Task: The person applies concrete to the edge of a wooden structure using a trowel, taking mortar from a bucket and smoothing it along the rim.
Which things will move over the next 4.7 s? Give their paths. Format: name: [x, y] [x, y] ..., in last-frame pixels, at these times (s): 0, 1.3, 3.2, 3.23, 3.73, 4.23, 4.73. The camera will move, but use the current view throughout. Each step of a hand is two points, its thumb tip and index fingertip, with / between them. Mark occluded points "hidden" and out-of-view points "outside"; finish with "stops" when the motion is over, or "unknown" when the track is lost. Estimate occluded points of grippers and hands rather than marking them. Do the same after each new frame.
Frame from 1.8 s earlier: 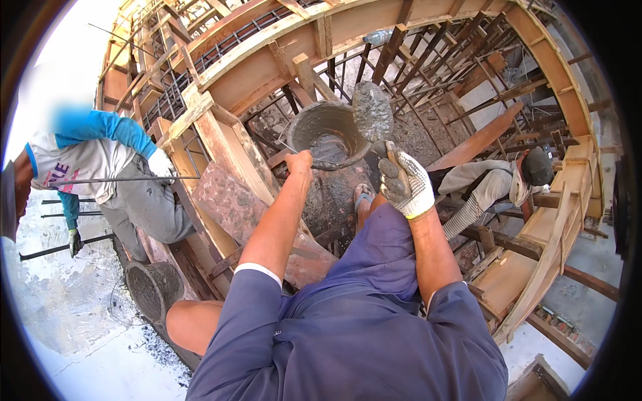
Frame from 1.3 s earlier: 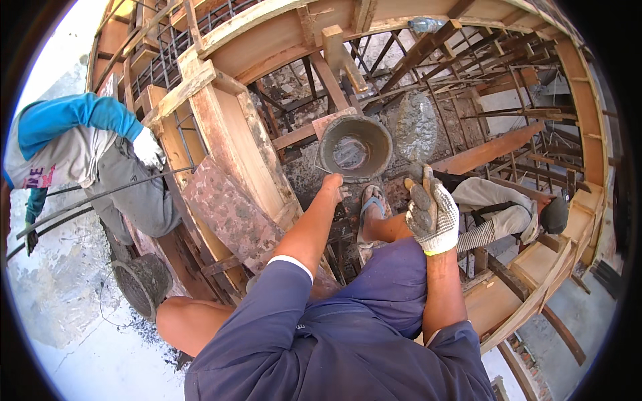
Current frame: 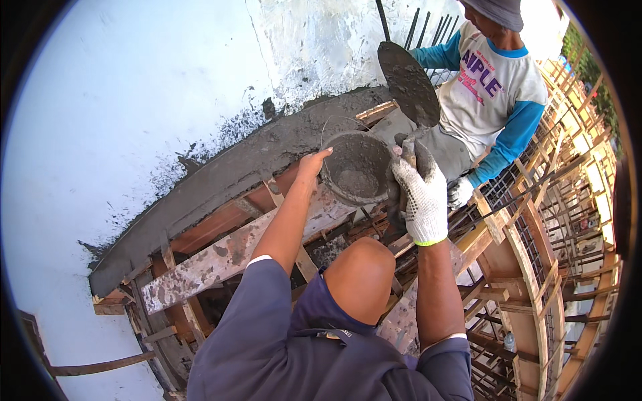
black mortar bucket: [358, 167] [452, 301] [452, 327] [451, 328] [457, 311] [462, 316] [442, 269]
rounded trowel with wooden handle: [410, 105] [440, 305] [446, 328] [452, 331] [459, 315] [442, 329] [457, 345]
left hand: [331, 151]/[326, 157] [481, 286]/[480, 276] [475, 322]/[478, 305] [474, 322]/[477, 306] [494, 296]/[493, 287] [497, 300]/[495, 293] [468, 237]/[464, 225]
right hand: [401, 167]/[407, 149] [432, 324]/[434, 316] [439, 343]/[435, 342] [443, 344]/[441, 343] [452, 335]/[450, 335] [446, 338]/[430, 343] [464, 374]/[453, 364]

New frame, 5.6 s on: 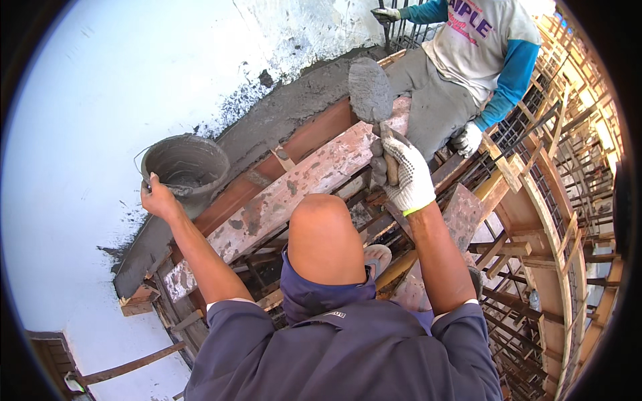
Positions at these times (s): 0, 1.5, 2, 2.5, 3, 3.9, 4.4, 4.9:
black mortar bucket: [186, 170] [477, 324] [481, 328] [479, 305] [479, 339] hidden hidden hidden
rounded trowel with wooden handle: [375, 108] hidden [426, 266] [436, 264] [455, 276] [423, 264] [272, 153] [338, 113]
left hand: [152, 174]/[151, 175] [480, 310]/[481, 303] [482, 330]/[484, 315] [487, 322]/[490, 307] [508, 308]/[514, 292] [497, 267]/[491, 213] [264, 169]/[260, 172] [336, 117]/[337, 123]
right hand: [389, 135]/[378, 131] [408, 277]/[407, 266] [418, 293]/[418, 284] [422, 298]/[426, 289] [442, 297]/[443, 292] [478, 312]/[496, 285] [423, 286]/[446, 279] [431, 285]/[451, 282]

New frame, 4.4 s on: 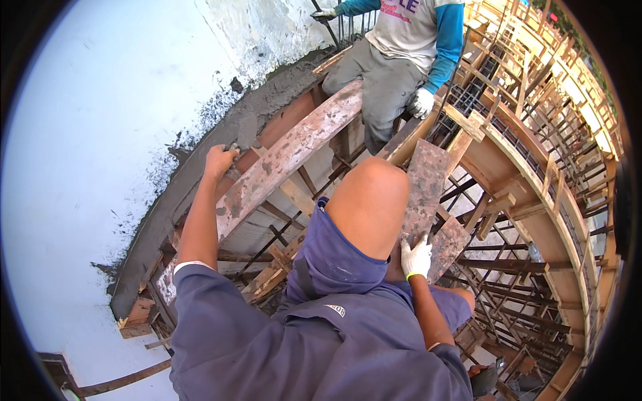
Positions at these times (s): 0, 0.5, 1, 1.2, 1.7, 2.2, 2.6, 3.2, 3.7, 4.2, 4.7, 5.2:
rounded trowel with wooden handle: [243, 137] [298, 102] [317, 77] [306, 80] [290, 93] [266, 94] [292, 95] [247, 100] [281, 99] [268, 112] [233, 117] [280, 103]
left hand: [237, 152]/[234, 155] [297, 106]/[298, 111] [314, 81]/[313, 86] [303, 85]/[302, 92] [282, 96]/[279, 101] [263, 91]/[266, 94] [290, 99]/[289, 105] [243, 102]/[243, 110] [275, 99]/[276, 104] [262, 116]/[259, 122] [228, 123]/[229, 128] [275, 108]/[273, 112]
right hand: [406, 242]/[428, 233] [414, 239]/[434, 234] [414, 250]/[435, 242] [413, 252]/[434, 243] [413, 253]/[434, 243] [415, 249]/[436, 239] stops

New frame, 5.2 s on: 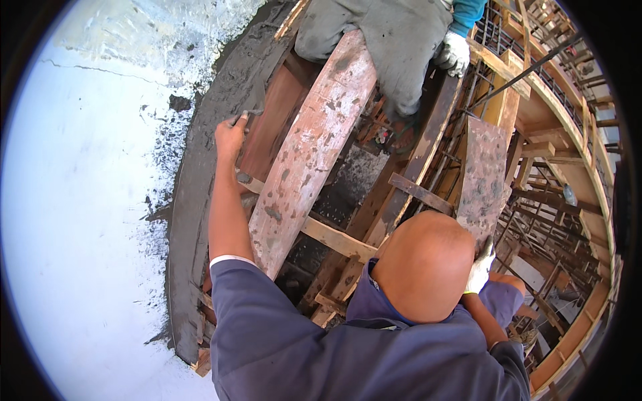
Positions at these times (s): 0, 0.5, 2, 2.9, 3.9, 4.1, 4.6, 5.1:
rounded trowel with wooden handle: [250, 104] [274, 51] [249, 98] [249, 73] [194, 165] [200, 158] [222, 109] [183, 110]
left hand: [245, 115]/[245, 119] [266, 55]/[265, 64] [237, 107]/[239, 115] [244, 75]/[249, 81] [200, 170]/[205, 177] [203, 162]/[205, 171] [226, 110]/[228, 118] [198, 134]/[185, 126]
right hand: [471, 251]/[492, 236] [473, 256]/[492, 240] [472, 255]/[492, 240] [472, 257]/[493, 240] [475, 250]/[493, 236] [476, 248]/[493, 234] [477, 172]/[494, 157] [471, 167]/[490, 154]

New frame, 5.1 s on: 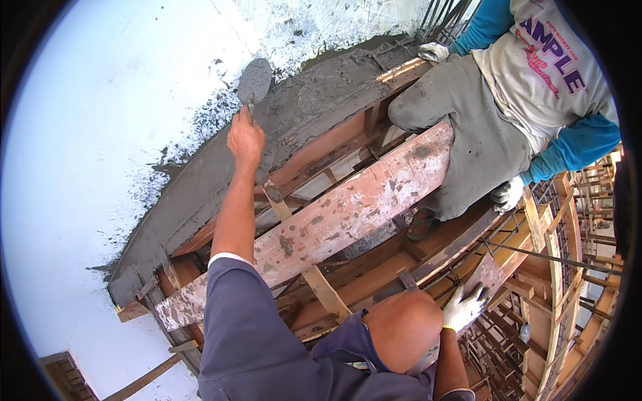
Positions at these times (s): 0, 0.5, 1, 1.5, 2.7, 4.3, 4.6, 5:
rounded trowel with wooden handle: [253, 89] [238, 103] [232, 129] [295, 105] [321, 95] [282, 104] [249, 129] [235, 139]
left hand: [253, 123]/[245, 106] [225, 133]/[230, 112] [237, 152]/[230, 146] [292, 114]/[286, 119] [316, 104]/[307, 104] [282, 111]/[273, 116] [247, 139]/[240, 144] [238, 149]/[233, 154]

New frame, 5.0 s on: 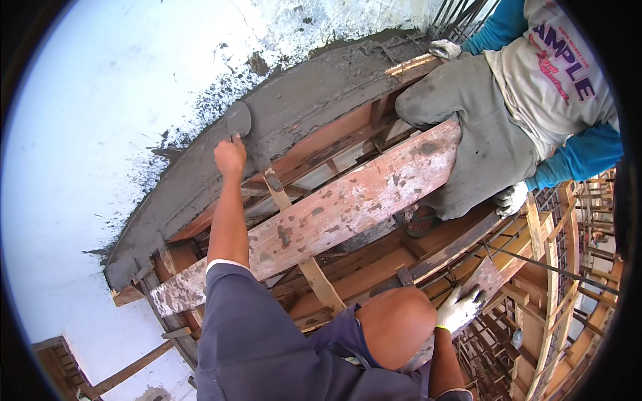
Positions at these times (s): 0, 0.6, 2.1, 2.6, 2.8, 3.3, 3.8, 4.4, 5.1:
rounded trowel with wooden handle: [237, 124] [298, 102] [231, 135] [182, 188] [206, 166] [206, 170] [165, 203] [182, 223] [186, 217]
left hand: [240, 134]/[234, 140] [299, 112]/[293, 115] [231, 143]/[228, 148] [186, 192]/[185, 200] [205, 177]/[202, 183] [206, 181]/[201, 178] [165, 218]/[162, 221] [174, 239]/[170, 234] [175, 232]/[175, 223]

